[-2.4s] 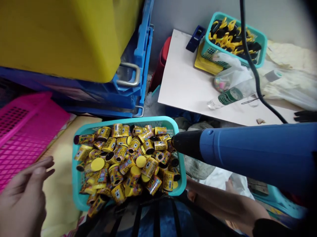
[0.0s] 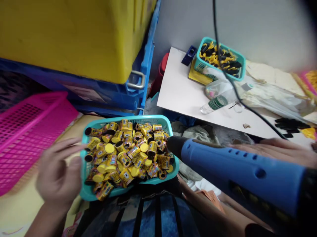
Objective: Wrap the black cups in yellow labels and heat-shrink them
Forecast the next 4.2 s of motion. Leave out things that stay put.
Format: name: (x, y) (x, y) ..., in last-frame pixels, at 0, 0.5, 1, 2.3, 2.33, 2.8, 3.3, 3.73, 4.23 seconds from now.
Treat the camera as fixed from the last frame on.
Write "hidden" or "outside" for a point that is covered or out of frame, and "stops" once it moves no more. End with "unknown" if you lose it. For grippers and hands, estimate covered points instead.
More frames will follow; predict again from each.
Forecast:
blue heat gun: hidden hidden (14, 118) (59, 122) (60, 122) (67, 116) (57, 110) (41, 100) outside

